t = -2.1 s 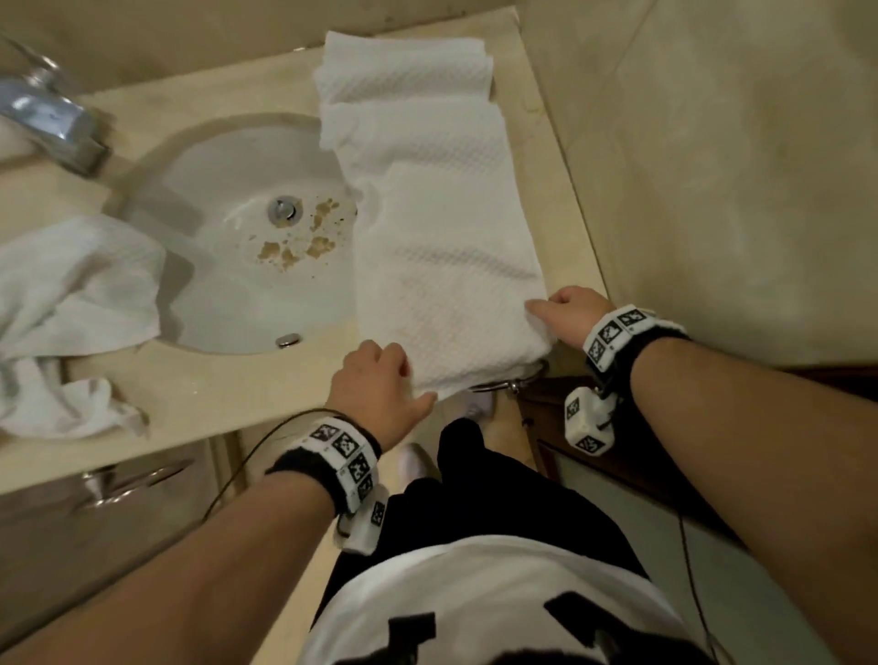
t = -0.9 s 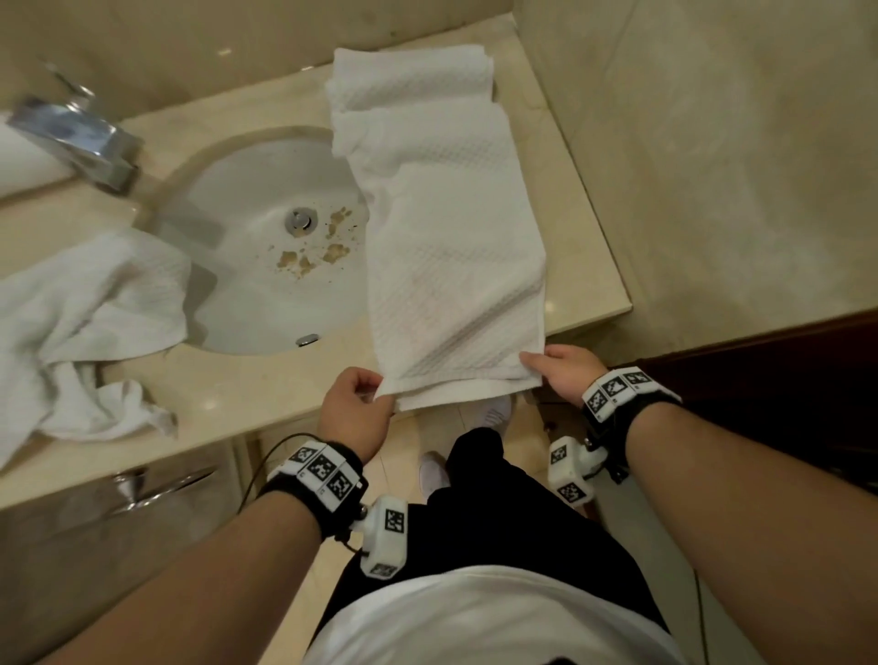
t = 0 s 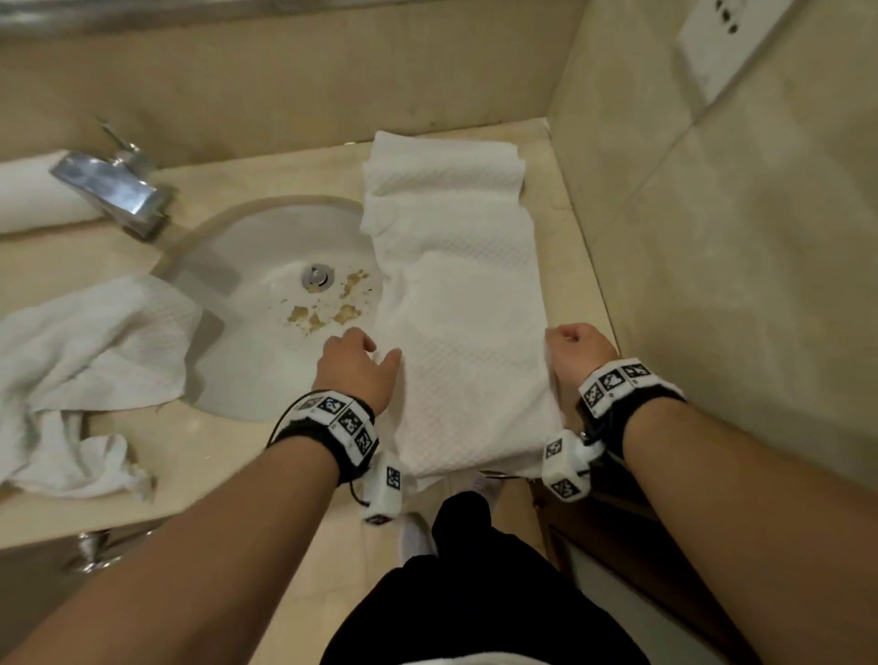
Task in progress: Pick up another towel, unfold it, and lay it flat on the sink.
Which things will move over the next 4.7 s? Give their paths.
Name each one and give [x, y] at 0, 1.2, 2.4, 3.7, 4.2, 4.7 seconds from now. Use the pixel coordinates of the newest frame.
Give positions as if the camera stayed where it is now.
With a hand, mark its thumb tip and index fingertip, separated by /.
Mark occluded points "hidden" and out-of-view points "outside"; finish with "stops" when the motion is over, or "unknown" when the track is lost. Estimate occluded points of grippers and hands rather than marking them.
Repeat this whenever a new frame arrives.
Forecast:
white textured folded towel: [460, 302] [454, 290] [465, 263] [455, 279] [458, 289] [458, 292]
left hand: [396, 347]/[370, 350] [400, 322]/[367, 328] [408, 247]/[392, 252] [396, 395]/[384, 397] [433, 461]/[429, 436] [416, 479]/[428, 455]
right hand: [554, 328]/[557, 331] [506, 313]/[525, 344] [566, 259]/[567, 262] [522, 392]/[548, 398] [548, 403]/[573, 407] [536, 480]/[518, 446]

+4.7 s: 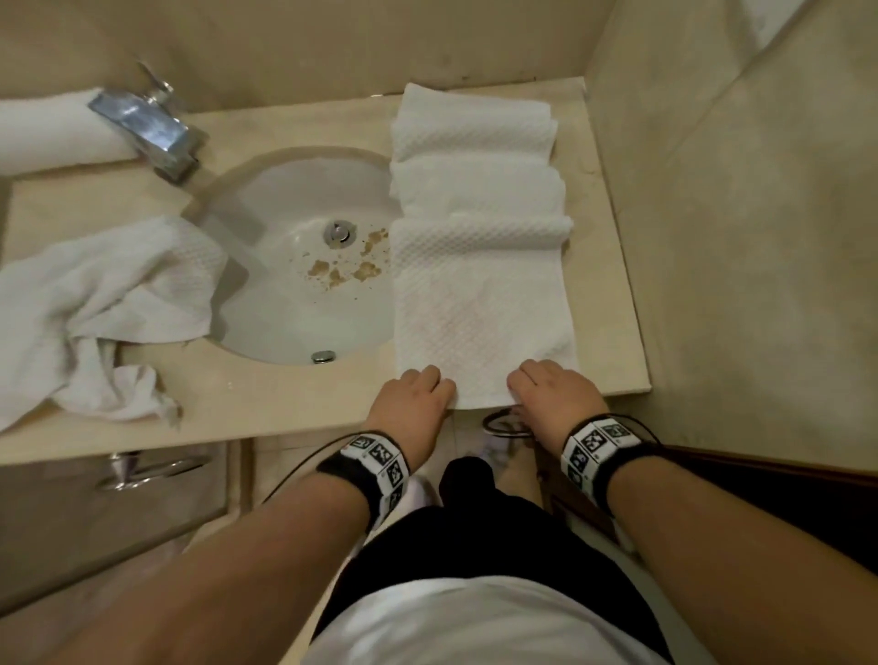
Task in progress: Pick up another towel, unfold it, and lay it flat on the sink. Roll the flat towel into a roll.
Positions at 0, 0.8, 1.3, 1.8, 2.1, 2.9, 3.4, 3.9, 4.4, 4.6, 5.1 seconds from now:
white textured folded towel: [479, 250] [482, 254] [482, 261] [483, 274] [485, 264] [487, 242] [486, 242] [482, 249] [482, 249] [479, 247] [478, 237]
left hand: [426, 429]/[439, 407] [426, 386]/[436, 378] [428, 430]/[441, 390] [426, 427]/[440, 416] [449, 390]/[440, 383] [432, 383]/[427, 388] [410, 388]/[416, 376] [426, 392]/[407, 387] [410, 425]/[428, 408] [425, 431]/[433, 408] [414, 373]/[423, 379]
right hand: [543, 440]/[527, 405] [515, 379]/[527, 372] [522, 406]/[525, 381] [542, 414]/[535, 406] [521, 391]/[530, 386] [536, 391]/[545, 385] [553, 388]/[548, 377] [546, 383]/[565, 376] [560, 414]/[552, 398] [545, 396]/[548, 383] [561, 374]/[539, 357]

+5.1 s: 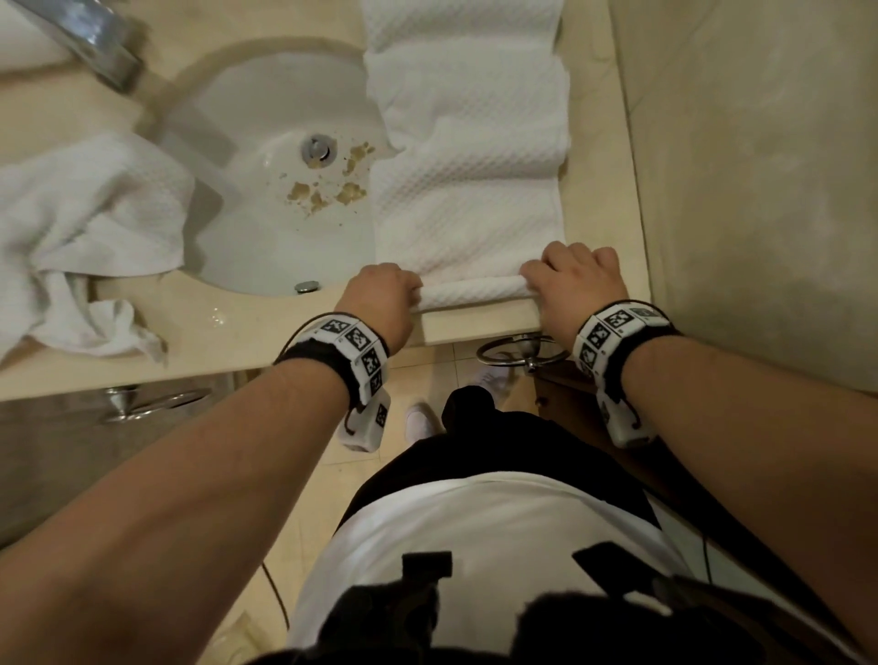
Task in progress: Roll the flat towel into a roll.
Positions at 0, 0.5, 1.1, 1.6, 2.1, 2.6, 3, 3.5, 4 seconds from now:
white textured folded towel: [466, 144] [472, 146] [473, 143] [474, 133] [473, 140] [476, 134] [477, 131] [476, 122] [474, 130]
left hand: [400, 301]/[410, 308] [418, 321]/[426, 319] [417, 358]/[434, 344] [401, 337]/[426, 307] [429, 303]/[440, 297] [424, 339]/[446, 321] [429, 333]/[446, 309] [432, 290]/[443, 248] [476, 325]/[436, 259]
right hand: [557, 299]/[534, 281] [547, 302]/[538, 300] [541, 328]/[543, 318] [536, 296]/[534, 289] [541, 308]/[536, 301] [564, 335]/[557, 315] [553, 319]/[553, 300] [559, 289]/[544, 273] [535, 300]/[526, 255]

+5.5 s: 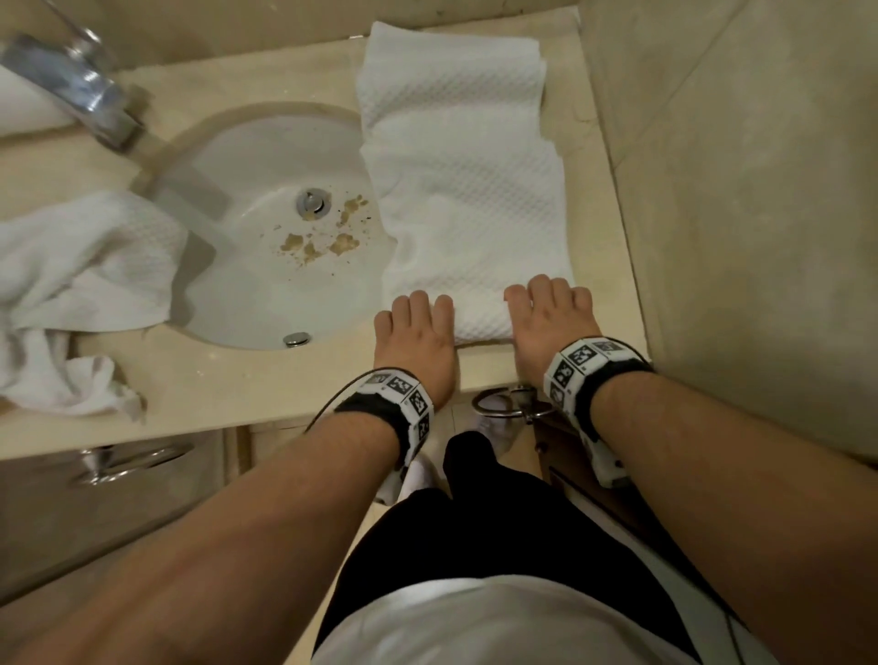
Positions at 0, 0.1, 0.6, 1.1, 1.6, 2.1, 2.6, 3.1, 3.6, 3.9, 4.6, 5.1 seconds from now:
white textured folded towel: [466, 192] [469, 202] [470, 217] [469, 204] [468, 184] [465, 185] [461, 217] [462, 214] [461, 198] [461, 195] [467, 229] [467, 226]
left hand: [435, 350]/[438, 317] [450, 382]/[444, 339] [467, 392]/[444, 345] [459, 389]/[448, 347] [462, 337]/[441, 296] [438, 341]/[440, 299] [427, 396]/[426, 356] [429, 371]/[425, 332] [435, 355]/[429, 305] [439, 342]/[430, 295] [450, 383]/[442, 338] [451, 360]/[442, 314]
right hand: [537, 355]/[518, 303] [539, 370]/[524, 323] [533, 371]/[520, 334] [524, 376]/[517, 326] [516, 357]/[507, 299] [530, 345]/[500, 287] [495, 390]/[487, 345] [495, 400]/[493, 331] [499, 372]/[495, 311] [508, 357]/[494, 302] [497, 378]/[503, 331] [502, 403]/[505, 331]

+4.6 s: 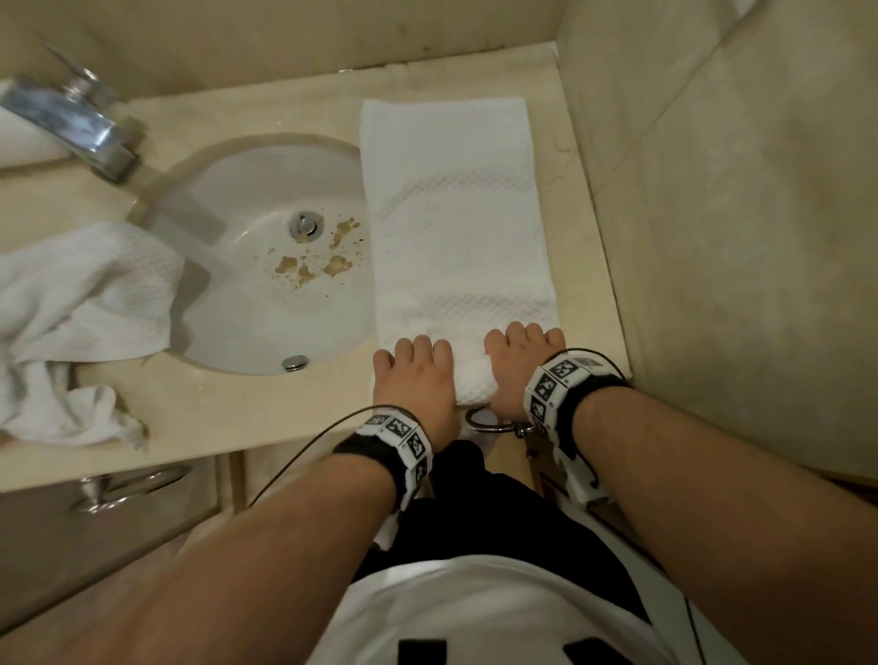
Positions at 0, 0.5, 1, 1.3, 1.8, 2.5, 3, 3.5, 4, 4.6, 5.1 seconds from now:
white textured folded towel: [458, 258] [458, 255] [457, 239] [460, 235] [459, 239] [464, 287] [463, 276] [462, 261] [464, 255] [475, 308] [474, 310]
left hand: [445, 404]/[437, 361] [445, 382]/[436, 338] [444, 369]/[432, 323] [449, 353]/[432, 311] [432, 364]/[430, 327] [456, 388]/[434, 351] [459, 402]/[450, 341] [458, 354]/[441, 303] [439, 340]/[440, 288] [475, 405]/[455, 339] [458, 414]/[454, 348]
right hand: [490, 398]/[494, 352] [494, 422]/[497, 353] [497, 358]/[486, 307] [513, 373]/[490, 311] [504, 362]/[486, 302] [501, 426]/[491, 360] [490, 366]/[476, 328] [496, 382]/[475, 308] [477, 341]/[473, 282] [498, 422]/[493, 342] [502, 412]/[488, 333]

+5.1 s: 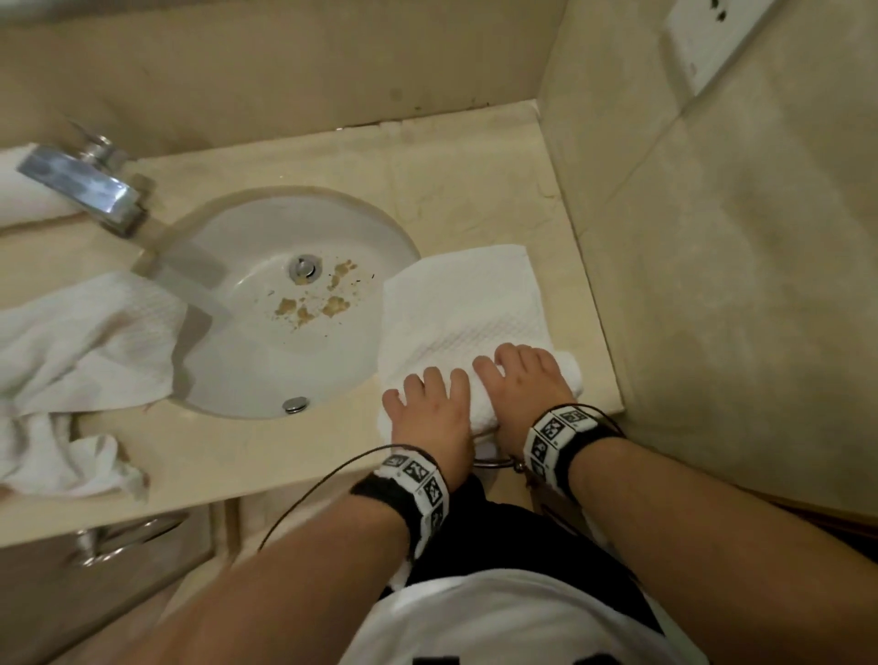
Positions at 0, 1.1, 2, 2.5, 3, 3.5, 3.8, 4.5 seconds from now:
white textured folded towel: [469, 350] [469, 338] [481, 362] [478, 349] [482, 392] [492, 393] [483, 382] [483, 363]
left hand: [457, 453]/[451, 388] [472, 414]/[443, 352] [463, 417]/[446, 352] [447, 389]/[452, 334] [469, 449]/[455, 375] [461, 446]/[457, 368] [444, 433]/[447, 377] [487, 408]/[450, 346]
right hand: [500, 449]/[484, 371] [505, 416]/[482, 350] [502, 428]/[496, 359] [511, 396]/[492, 329] [491, 450]/[497, 372] [509, 436]/[502, 383] [505, 420]/[486, 355] [489, 402]/[466, 327]

